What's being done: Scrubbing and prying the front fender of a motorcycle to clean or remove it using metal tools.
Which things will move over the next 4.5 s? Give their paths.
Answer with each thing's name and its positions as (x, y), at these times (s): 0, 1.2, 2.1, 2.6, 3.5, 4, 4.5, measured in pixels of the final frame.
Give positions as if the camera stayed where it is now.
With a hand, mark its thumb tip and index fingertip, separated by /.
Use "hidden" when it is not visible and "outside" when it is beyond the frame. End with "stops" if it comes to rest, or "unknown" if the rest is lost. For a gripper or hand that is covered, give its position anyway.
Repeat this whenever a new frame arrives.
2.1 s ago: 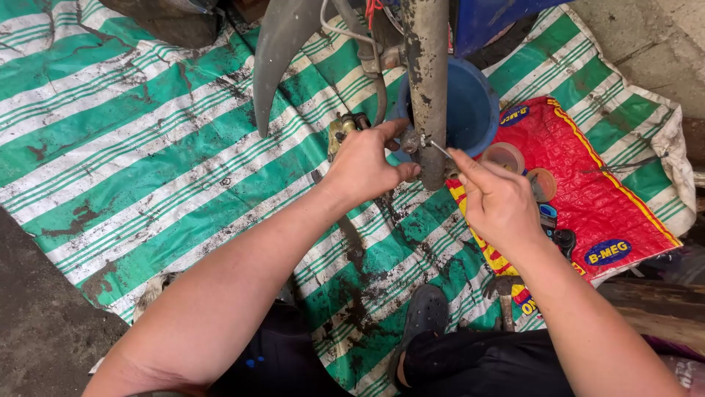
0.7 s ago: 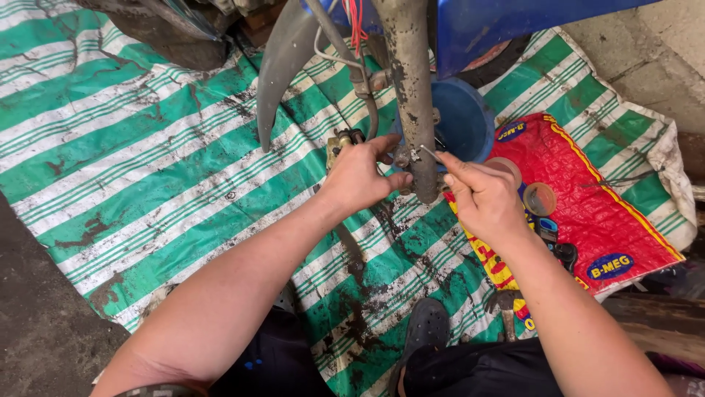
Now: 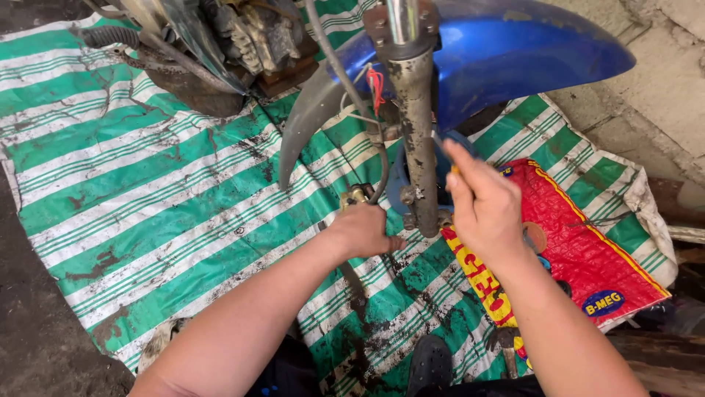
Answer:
small screwdriver with yellow handle: (446, 154) (442, 88) (439, 87) (441, 94) (440, 96) (439, 88) (441, 137)
left hand: (403, 245)/(377, 232) (396, 261)/(365, 258) (389, 264)/(360, 255) (390, 264)/(360, 255) (390, 263)/(359, 253) (391, 265)/(361, 253) (392, 263)/(368, 246)
right hand: (455, 174)/(445, 145) (449, 115)/(444, 86) (448, 122)/(444, 87) (451, 128)/(445, 93) (450, 128)/(446, 96) (449, 119)/(445, 86) (449, 156)/(444, 135)

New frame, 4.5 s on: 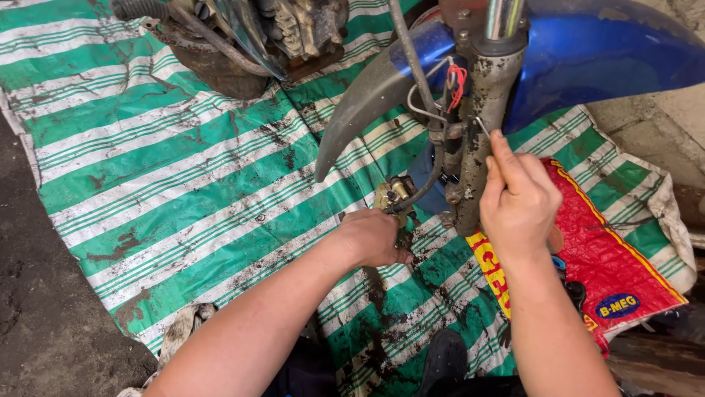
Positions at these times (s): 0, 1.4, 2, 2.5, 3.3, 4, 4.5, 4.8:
small screwdriver with yellow handle: (488, 135) (485, 144) (470, 176) (468, 188) (467, 186) (467, 172) (474, 163) (474, 165)
left hand: (414, 260)/(387, 240) (443, 215)/(431, 198) (459, 172)/(441, 142) (469, 171)/(445, 147) (473, 175)/(446, 148) (456, 201)/(429, 162) (446, 202)/(422, 165) (441, 200)/(422, 171)
right hand: (494, 156)/(492, 133) (493, 164)/(489, 144) (473, 189)/(469, 178) (469, 195)/(465, 185) (470, 199)/(468, 188) (469, 183)/(466, 174) (474, 171)/(475, 162) (475, 175)/(474, 165)

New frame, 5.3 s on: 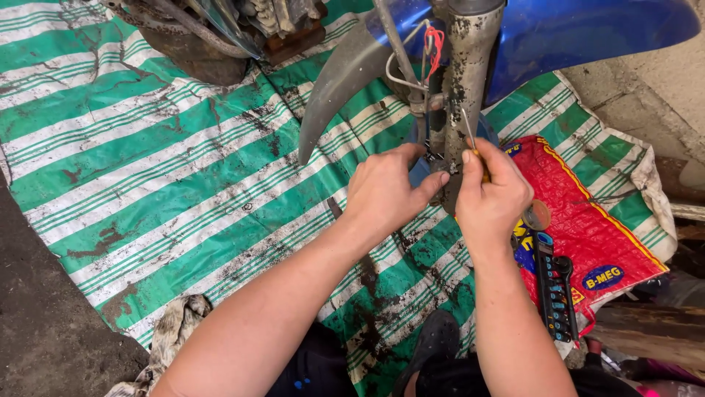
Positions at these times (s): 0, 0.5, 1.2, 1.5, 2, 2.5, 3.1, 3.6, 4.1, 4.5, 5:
small screwdriver with yellow handle: (473, 141) (473, 142) (509, 199) (471, 249) (398, 268) (452, 184) (460, 112) (451, 123) (461, 127) (445, 115) (432, 133)
left hand: (436, 179)/(421, 157) (434, 179)/(419, 159) (424, 172)/(426, 167) (421, 189)/(417, 174) (412, 187)/(387, 160) (402, 182)/(386, 173) (350, 206)/(334, 196) (364, 202)/(347, 187) (371, 204)/(352, 190) stops
right hand: (471, 152)/(470, 144) (473, 153)/(471, 144) (510, 207)/(509, 195) (470, 247)/(469, 245) (400, 275)/(396, 270) (453, 190)/(449, 185) (462, 122)/(464, 108) (457, 137)/(457, 123) (462, 133)/(464, 119) (450, 126)/(450, 113) (441, 141)/(435, 136)

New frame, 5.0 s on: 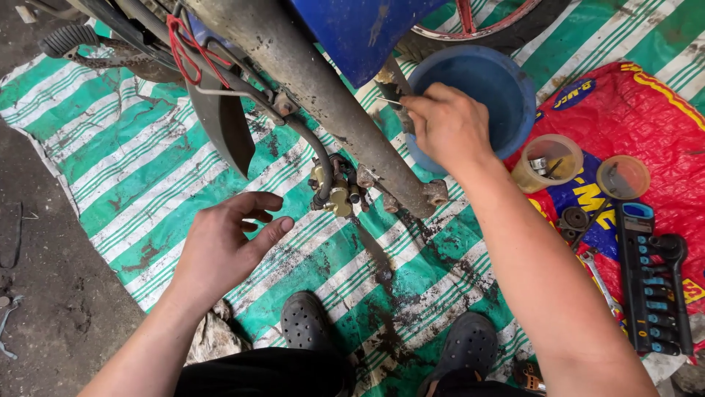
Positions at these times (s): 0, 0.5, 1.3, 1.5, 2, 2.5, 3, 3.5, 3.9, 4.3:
small screwdriver with yellow handle: (399, 104) (426, 95) (410, 114) (415, 111) (412, 111) (405, 117) (405, 116) (411, 100) (397, 70) (397, 64)
left hand: (287, 221)/(276, 205) (285, 223)/(274, 206) (285, 223)/(274, 206) (286, 224)/(276, 207) (289, 225)/(278, 207) (288, 223)/(278, 208) (291, 223)/(280, 207) (293, 218)/(282, 204) (280, 206)/(272, 193) (272, 192)/(265, 180)
right hand: (413, 111)/(404, 106) (437, 101)/(428, 90) (420, 123)/(411, 114) (423, 122)/(416, 111) (417, 121)/(412, 111) (407, 123)/(402, 114) (408, 121)/(404, 110) (414, 114)/(412, 99) (401, 86)/(399, 66) (403, 75)/(400, 60)

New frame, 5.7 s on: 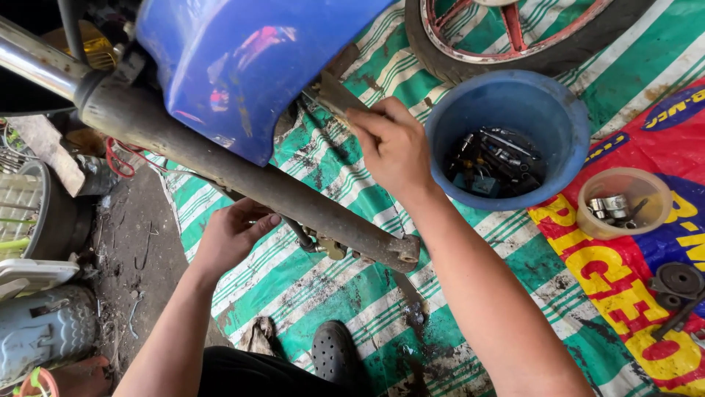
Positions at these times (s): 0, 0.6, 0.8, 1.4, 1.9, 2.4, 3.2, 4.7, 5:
small screwdriver with yellow handle: (342, 115) (363, 115) (364, 116) (374, 118) (361, 116) (368, 106) (353, 107) (352, 111) (339, 101)
left hand: (280, 219)/(274, 211) (270, 243)/(268, 225) (268, 246)/(267, 228) (270, 249)/(268, 230) (270, 247)/(269, 229) (270, 250)/(268, 231) (268, 247)/(267, 230) stops
right hand: (357, 122)/(344, 113) (371, 124)/(362, 113) (374, 122)/(363, 113) (386, 124)/(375, 116) (375, 121)/(362, 115) (376, 114)/(366, 103) (354, 113)/(349, 102) (355, 120)/(354, 107) (340, 109)/(337, 93)

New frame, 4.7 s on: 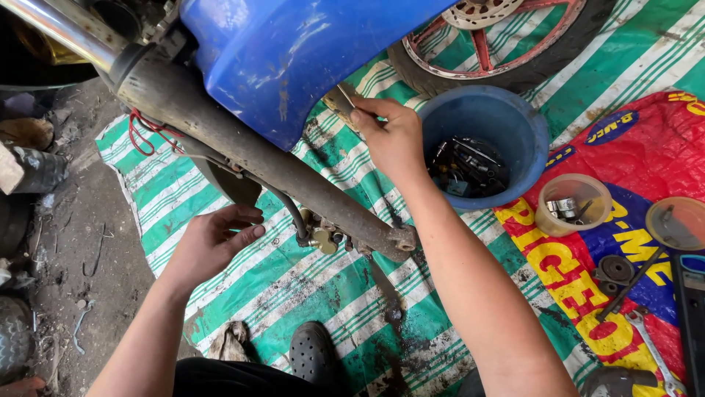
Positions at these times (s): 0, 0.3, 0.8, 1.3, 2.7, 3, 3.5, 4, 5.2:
small screwdriver with yellow handle: (354, 106) (344, 94) (342, 99) (338, 95) (359, 105) (366, 98) (362, 99) (357, 97) (357, 104)
left hand: (261, 231)/(259, 217) (261, 230)/(258, 221) (260, 233)/(256, 222) (261, 229)/(257, 218) (252, 234)/(250, 215) (251, 233)/(250, 215) (251, 231)/(249, 214) (252, 233)/(250, 216) (239, 255)/(244, 235)
right hand: (355, 115)/(355, 102) (344, 102)/(342, 86) (344, 109)/(340, 91) (338, 107)/(338, 87) (361, 113)/(358, 101) (363, 101)/(360, 92) (364, 108)/(361, 96) (358, 103)/(355, 91) (371, 121)/(360, 107)

